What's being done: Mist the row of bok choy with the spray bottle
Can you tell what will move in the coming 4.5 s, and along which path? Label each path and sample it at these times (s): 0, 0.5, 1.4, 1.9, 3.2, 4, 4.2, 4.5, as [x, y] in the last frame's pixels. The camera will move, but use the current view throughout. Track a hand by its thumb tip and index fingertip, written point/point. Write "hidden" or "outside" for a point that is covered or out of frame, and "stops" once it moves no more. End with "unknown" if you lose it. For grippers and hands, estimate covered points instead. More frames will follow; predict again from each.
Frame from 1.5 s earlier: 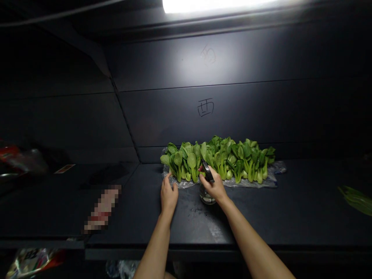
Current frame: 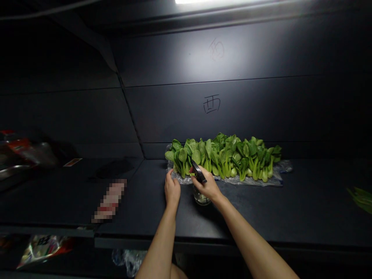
clear spray bottle with black trigger head: [201, 188] [196, 187] [207, 185] [217, 188] [232, 185] [235, 185] stops
left hand: [174, 179]/[173, 169] [172, 179]/[171, 169] [177, 178]/[178, 168] [178, 178]/[180, 169] [201, 176]/[201, 166] [206, 174]/[207, 164] stops
right hand: [192, 176]/[190, 173] [187, 177]/[185, 174] [199, 173]/[199, 169] [211, 175]/[210, 170] [226, 172]/[225, 168] [229, 173]/[228, 168] stops

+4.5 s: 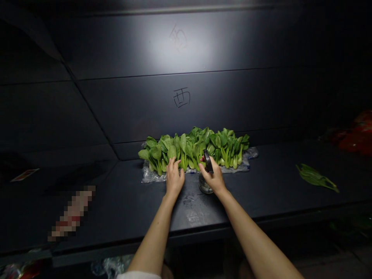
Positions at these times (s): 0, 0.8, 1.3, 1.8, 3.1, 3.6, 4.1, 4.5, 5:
clear spray bottle with black trigger head: [206, 175] [203, 178] [205, 178] [213, 177] [236, 173] stops
left hand: [180, 169]/[181, 160] [179, 169]/[181, 159] [180, 170]/[182, 161] [182, 170]/[184, 160] [212, 167]/[209, 166] [215, 162]/[212, 165] [214, 160]/[211, 158] [212, 162]/[210, 159] [206, 162]/[207, 162]
right hand: [200, 164]/[201, 160] [194, 168]/[193, 164] [198, 165]/[198, 161] [206, 165]/[206, 160] [231, 161]/[230, 157] stops

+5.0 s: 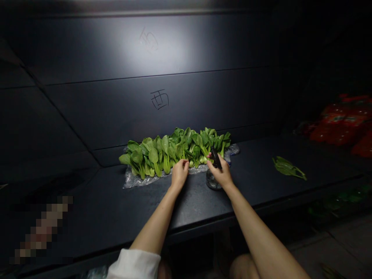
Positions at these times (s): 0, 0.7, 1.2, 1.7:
clear spray bottle with black trigger head: [214, 171] [215, 174] [220, 173] [224, 170]
left hand: [188, 162]/[190, 163] [171, 169]/[172, 166] [167, 171]/[167, 167] [166, 171]/[166, 167]
right hand: [208, 160]/[207, 156] [209, 161]/[209, 158] [217, 158]/[217, 155] [222, 155]/[222, 153]

